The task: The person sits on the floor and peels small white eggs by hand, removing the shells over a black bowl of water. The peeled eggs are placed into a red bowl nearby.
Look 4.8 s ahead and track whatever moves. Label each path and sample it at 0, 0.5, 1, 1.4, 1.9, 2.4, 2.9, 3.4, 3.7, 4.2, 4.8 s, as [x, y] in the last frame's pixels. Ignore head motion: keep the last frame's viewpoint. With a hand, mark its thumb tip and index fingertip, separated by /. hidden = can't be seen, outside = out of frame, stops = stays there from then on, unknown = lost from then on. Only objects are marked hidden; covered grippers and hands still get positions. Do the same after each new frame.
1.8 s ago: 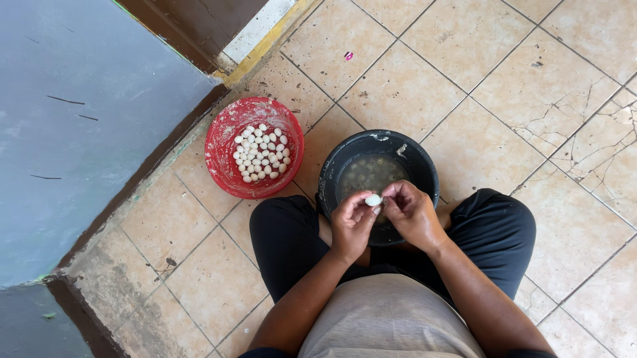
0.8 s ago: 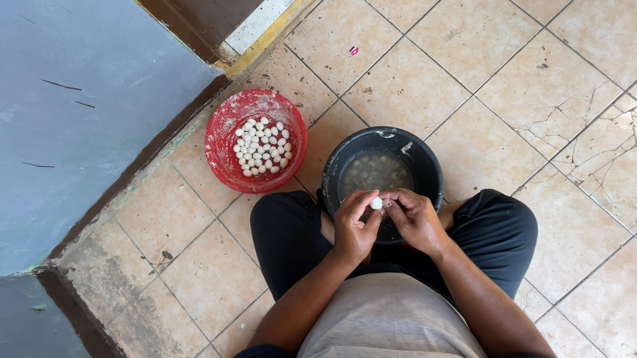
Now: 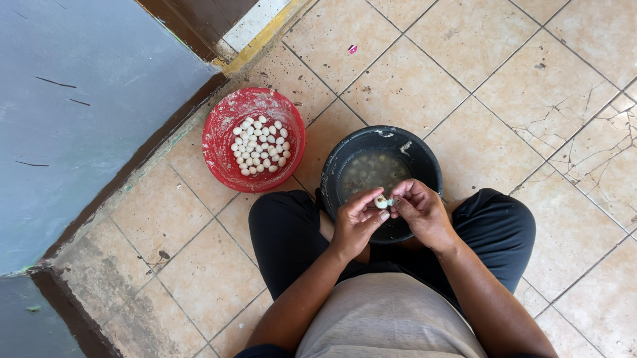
small white quail egg: [380, 202] [373, 200] [377, 202] [379, 203] [381, 207] [381, 206] [375, 205] [375, 209] [379, 210] [374, 216] [304, 172]
left hand: [386, 214]/[384, 190] [380, 205]/[375, 189] [381, 208]/[379, 192] [382, 211]/[382, 194] [386, 216]/[386, 200] [384, 209]/[389, 199] [370, 201]/[369, 195] [382, 210]/[379, 204] [376, 215]/[380, 204] [383, 223]/[387, 212] [304, 173]/[295, 163]
right hand: [396, 198]/[393, 195] [400, 192]/[400, 185] [388, 199]/[389, 194] [400, 194]/[396, 188] [390, 205]/[390, 199] [395, 202]/[392, 200] [380, 208]/[380, 200] [382, 212]/[385, 202] [406, 196]/[408, 188] [381, 220]/[377, 210] [393, 216]/[389, 207]

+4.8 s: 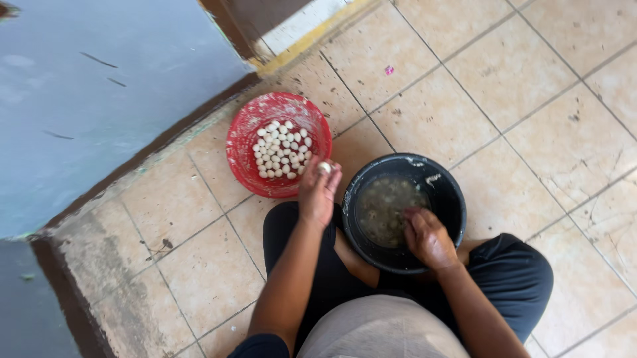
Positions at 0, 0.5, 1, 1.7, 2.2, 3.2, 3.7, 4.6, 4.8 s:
left hand: [324, 168]/[315, 157] [380, 187]/[366, 164] [389, 199]/[388, 185] [372, 206]/[373, 191] [374, 207]/[374, 189] [407, 217]/[409, 204] [400, 215]/[409, 202] [404, 222]/[405, 212] [402, 218]/[400, 204]
right hand: [408, 224]/[406, 216] [424, 213]/[424, 209] [427, 214]/[425, 212] [401, 188]/[403, 183] [393, 211]/[394, 201] [414, 210]/[417, 205] [418, 211]/[419, 207] [412, 214]/[416, 207] [420, 208]/[420, 204]

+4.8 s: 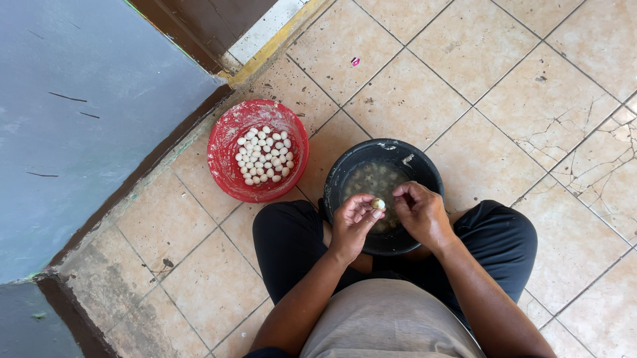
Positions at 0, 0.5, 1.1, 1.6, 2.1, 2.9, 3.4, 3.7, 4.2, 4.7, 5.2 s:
right hand: [396, 198]/[395, 194] [386, 203]/[386, 199] [393, 206]/[393, 198] [387, 213]/[384, 206] [389, 214]/[386, 204] [397, 206]/[392, 203] [388, 217]/[386, 207] [392, 213]/[391, 210] [402, 198]/[403, 194] [383, 210]/[384, 203] [389, 206]/[391, 199]

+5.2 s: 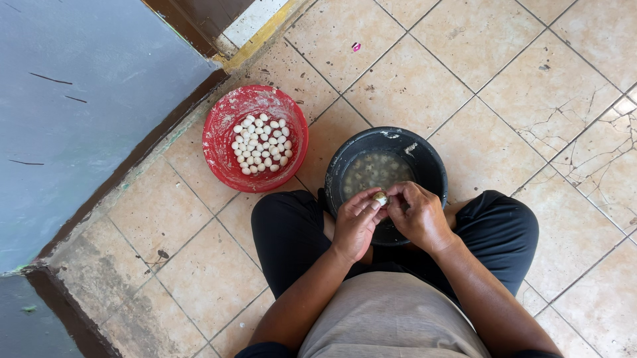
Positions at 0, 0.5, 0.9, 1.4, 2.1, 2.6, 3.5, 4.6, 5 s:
right hand: [390, 199]/[392, 192] [396, 200]/[395, 191] [388, 200]/[389, 193] [386, 198]/[389, 194] [385, 206]/[381, 196] [382, 206]/[383, 198] [392, 209]/[391, 205] [384, 200]/[387, 192] [386, 200]/[391, 193]

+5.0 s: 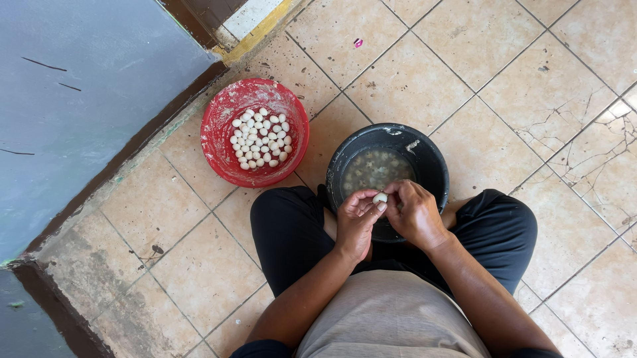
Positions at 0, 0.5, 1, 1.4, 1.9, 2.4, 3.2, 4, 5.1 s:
small speckled quail egg: [380, 199] [375, 197] [270, 159] [265, 169] [318, 168] [383, 168] hidden hidden hidden
left hand: [383, 204]/[379, 193] [364, 193]/[379, 189] [260, 159]/[268, 156] [247, 161]/[247, 164] [385, 194]/[387, 185] [384, 170]/[386, 159] [260, 131]/[260, 130] [385, 201]/[389, 194] [374, 186]/[371, 175]
right hand: [386, 195]/[391, 189] [394, 200]/[394, 195] [404, 212]/[406, 206] [379, 178]/[378, 174] [384, 196]/[391, 188] [392, 206]/[391, 195] [400, 217]/[402, 207] [398, 210]/[401, 200] [375, 184]/[377, 179]

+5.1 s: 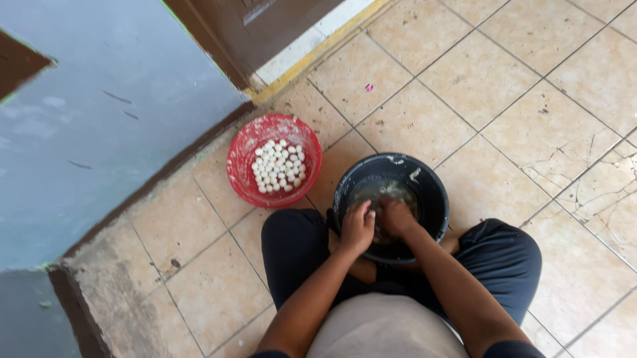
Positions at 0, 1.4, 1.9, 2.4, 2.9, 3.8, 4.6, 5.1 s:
left hand: [374, 212]/[371, 202] [374, 205]/[381, 197] [379, 215]/[383, 207] [381, 218]/[381, 203] [377, 212]/[379, 200] [384, 216]/[385, 207] [382, 219]/[383, 204] [383, 219]/[383, 201]
right hand: [378, 212]/[382, 207] [402, 202]/[403, 198] [388, 213]/[387, 210] [389, 213]/[392, 209] [392, 204]/[392, 200] [390, 210]/[392, 207] [385, 216]/[384, 209] [390, 215]/[392, 211]

